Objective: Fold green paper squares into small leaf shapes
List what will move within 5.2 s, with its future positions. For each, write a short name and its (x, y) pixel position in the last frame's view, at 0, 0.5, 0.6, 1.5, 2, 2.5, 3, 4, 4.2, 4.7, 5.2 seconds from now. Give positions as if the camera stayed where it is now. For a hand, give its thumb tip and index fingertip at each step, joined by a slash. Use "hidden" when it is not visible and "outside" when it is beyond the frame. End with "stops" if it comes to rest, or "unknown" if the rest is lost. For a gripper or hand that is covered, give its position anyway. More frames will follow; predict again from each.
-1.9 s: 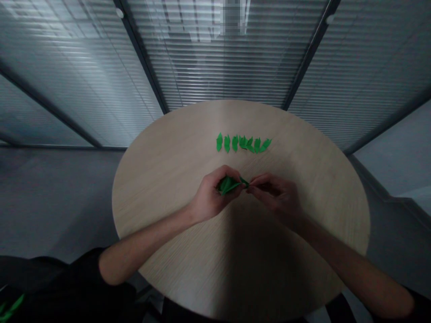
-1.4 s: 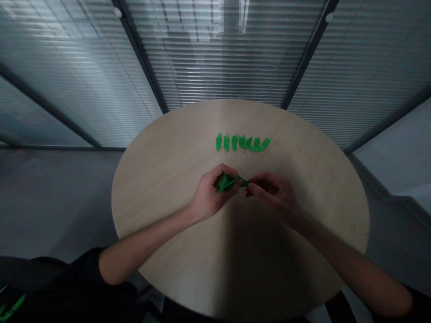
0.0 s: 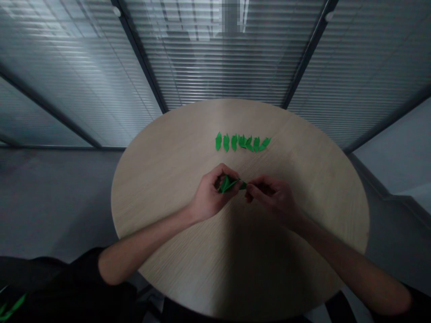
folded green paper: (229, 184) (228, 182) (228, 182) (229, 183) (230, 186) (235, 187) (239, 183) (244, 183) stops
left hand: (242, 185)/(235, 182) (240, 182)/(233, 181) (240, 182)/(233, 181) (240, 183)/(234, 181) (243, 190)/(239, 182) (243, 194)/(244, 180) (239, 191)/(247, 167) (245, 195)/(244, 186) (245, 196)/(245, 186) (247, 199)/(245, 186) (237, 181)/(237, 186)
right hand: (245, 186)/(246, 191) (245, 189)/(245, 190) (246, 188)/(246, 190) (248, 186)/(250, 191) (245, 187)/(246, 190) (245, 187)/(245, 190) (248, 182)/(246, 185) (247, 183)/(243, 183) (247, 183)/(245, 184) (248, 184)/(245, 186) (253, 180)/(249, 173)

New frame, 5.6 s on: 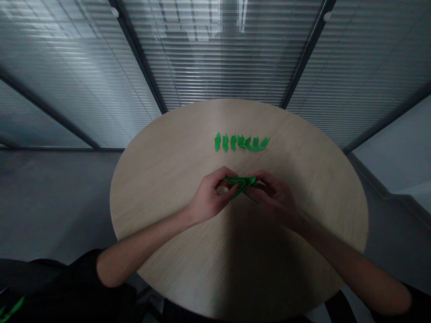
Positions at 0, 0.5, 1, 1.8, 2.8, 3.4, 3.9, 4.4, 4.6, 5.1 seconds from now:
left hand: (242, 186)/(238, 185) (242, 189)/(241, 183) (241, 184)/(238, 176) (245, 181)/(244, 183) (245, 181)/(245, 185) (244, 182)/(243, 187) (246, 185)/(240, 188) stops

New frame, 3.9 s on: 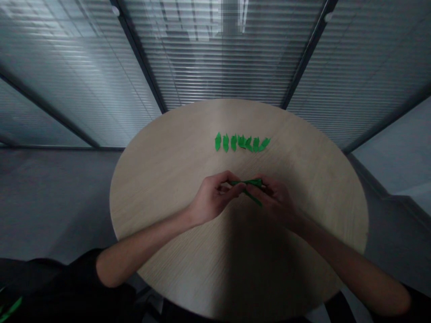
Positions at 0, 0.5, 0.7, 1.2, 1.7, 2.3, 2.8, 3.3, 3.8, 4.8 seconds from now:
right hand: (245, 187)/(246, 192) (246, 184)/(248, 190) (247, 184)/(247, 189) (244, 186)/(247, 192) (246, 183)/(248, 191) (244, 184)/(245, 189) (246, 184)/(246, 189) (247, 182)/(249, 189) (248, 181)/(250, 188) (252, 178)/(253, 186)

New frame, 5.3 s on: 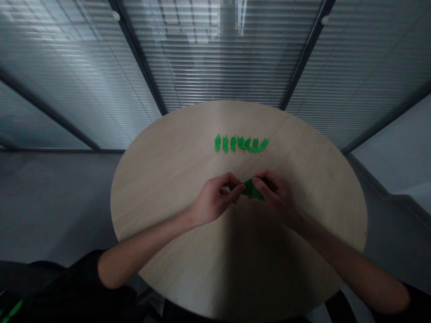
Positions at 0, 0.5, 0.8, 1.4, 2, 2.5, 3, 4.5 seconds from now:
folded green paper: (251, 189) (248, 186) (247, 185) (245, 181) (247, 182) (247, 186) (249, 187) (253, 191)
left hand: (246, 187)/(239, 192) (247, 189)/(244, 189) (246, 189)/(242, 189) (245, 187)/(232, 186) (240, 182)/(239, 180) (243, 184)/(233, 184) (245, 183)/(232, 184) (250, 187)/(243, 191)

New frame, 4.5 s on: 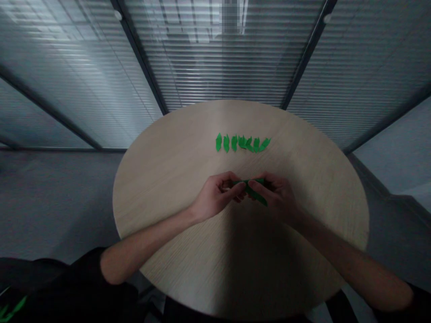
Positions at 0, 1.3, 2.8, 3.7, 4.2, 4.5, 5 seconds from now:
folded green paper: (254, 190) (249, 181) (250, 180) (253, 180) stops
left hand: (251, 186)/(244, 190) (245, 188)/(244, 179) (241, 180)/(240, 177) (246, 187)/(240, 184) (247, 185)/(237, 183) (245, 184)/(235, 183) (248, 187)/(237, 180)
right hand: (249, 182)/(249, 189) (255, 173)/(252, 171) (247, 185)/(251, 184) (250, 190)/(250, 184) (253, 179)/(254, 180) (253, 179)/(257, 180) (253, 178)/(258, 181)

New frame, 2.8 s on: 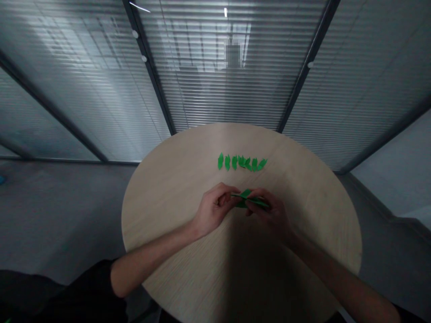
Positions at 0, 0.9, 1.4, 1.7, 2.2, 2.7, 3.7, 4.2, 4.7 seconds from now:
left hand: (240, 198)/(239, 195) (244, 204)/(239, 201) (245, 203)/(237, 201) (243, 202)/(235, 201) (246, 205)/(236, 198) (243, 200)/(236, 200) (246, 200)/(243, 200) stops
right hand: (245, 202)/(249, 202) (248, 207)/(247, 202) (250, 198)/(252, 199) stops

